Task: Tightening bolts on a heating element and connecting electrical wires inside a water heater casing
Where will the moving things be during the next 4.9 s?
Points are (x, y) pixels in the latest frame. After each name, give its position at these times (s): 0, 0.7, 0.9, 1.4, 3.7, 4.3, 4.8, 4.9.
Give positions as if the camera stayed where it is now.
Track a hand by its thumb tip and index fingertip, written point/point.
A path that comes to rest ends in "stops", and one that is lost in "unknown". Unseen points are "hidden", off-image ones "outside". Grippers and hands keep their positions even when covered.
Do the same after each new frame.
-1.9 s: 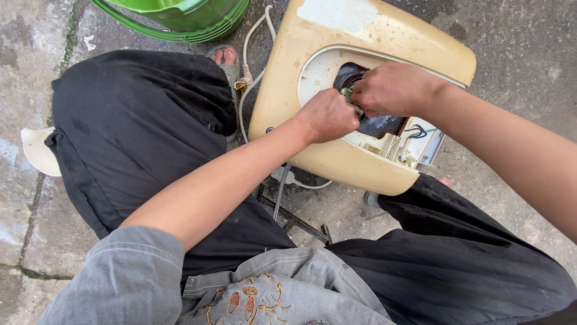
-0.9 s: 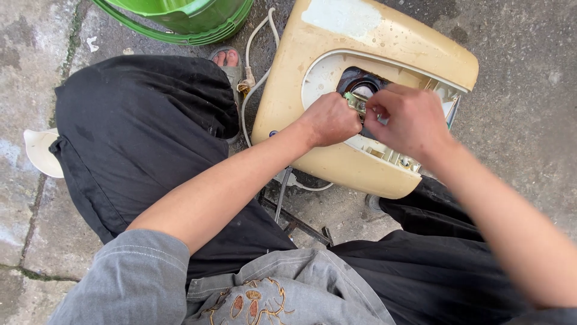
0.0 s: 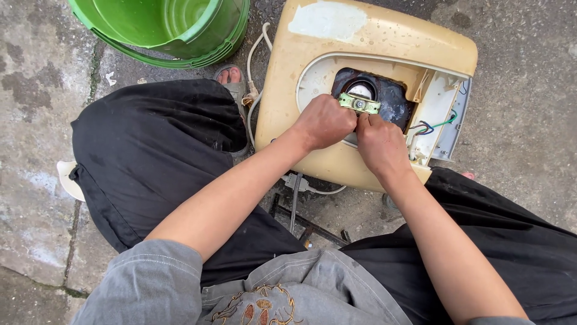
small steel wrench: hidden hidden hidden hidden (212, 172) (104, 99) hidden hidden
heating element with metal clamp bracket: (360, 104) (359, 102) (358, 102) (363, 105) hidden (325, 92) (335, 92) (336, 92)
left hand: (342, 112)/(341, 121) (344, 111)/(343, 118) (344, 111)/(341, 119) (354, 104)/(346, 105) (216, 180)/(209, 177) (100, 130)/(99, 113) (348, 74)/(333, 78) (346, 70)/(332, 74)
right hand: (364, 122)/(366, 128) (361, 120)/(363, 127) (359, 119)/(363, 126) (364, 122)/(366, 127) (358, 127)/(364, 135) (329, 109)/(335, 115) (339, 107)/(344, 115) (341, 108)/(345, 116)

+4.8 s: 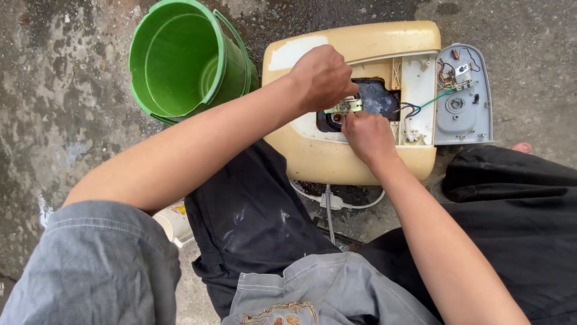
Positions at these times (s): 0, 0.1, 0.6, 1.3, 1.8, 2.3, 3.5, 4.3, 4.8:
left hand: (341, 83)/(331, 89) (341, 81)/(331, 88) (344, 88)/(330, 94) (337, 94)/(325, 103) (333, 94)/(324, 105) (327, 94)/(325, 106) (325, 100)/(316, 108) (338, 96)/(321, 100) (336, 88)/(327, 97)

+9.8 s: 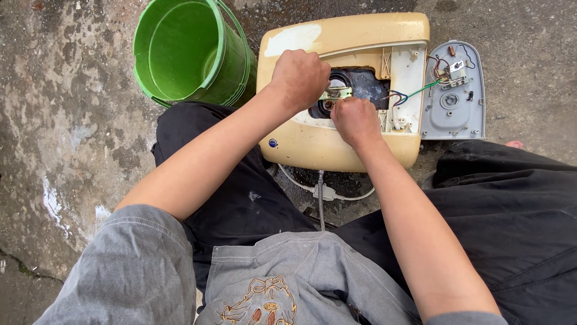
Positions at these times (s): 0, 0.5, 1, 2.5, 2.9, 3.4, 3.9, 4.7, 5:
left hand: (321, 80)/(306, 83) (318, 76)/(310, 85) (333, 75)/(320, 85) (319, 81)/(316, 83) (327, 83)/(308, 90) (318, 78)/(307, 82) (326, 78)/(315, 79) (321, 81)/(307, 80) (329, 81)/(316, 76)

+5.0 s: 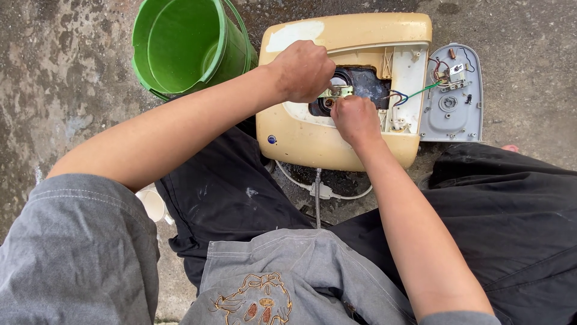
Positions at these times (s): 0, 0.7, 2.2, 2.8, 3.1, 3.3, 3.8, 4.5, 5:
left hand: (324, 82)/(311, 77) (319, 87)/(301, 87) (315, 83)/(303, 87) (335, 59)/(322, 55) (327, 66)/(312, 60) (329, 70)/(311, 66) (332, 77)/(313, 77) (331, 73)/(314, 69) (326, 80)/(304, 81)

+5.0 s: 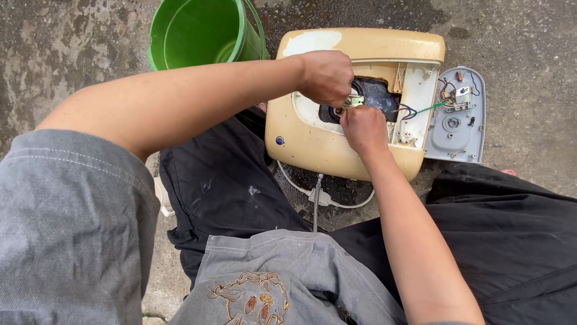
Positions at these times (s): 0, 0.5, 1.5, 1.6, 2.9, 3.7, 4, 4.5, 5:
small steel wrench: (347, 94) (351, 94) hidden hidden (338, 92) (341, 93) (328, 89) (335, 92) hidden
left hand: (339, 91)/(317, 89) (335, 88)/(319, 92) (331, 87)/(319, 90) (330, 90)/(315, 91) (331, 88)/(315, 88) (334, 88)/(315, 84) (328, 83)/(311, 81) (333, 88)/(317, 82) (337, 86)/(323, 86)

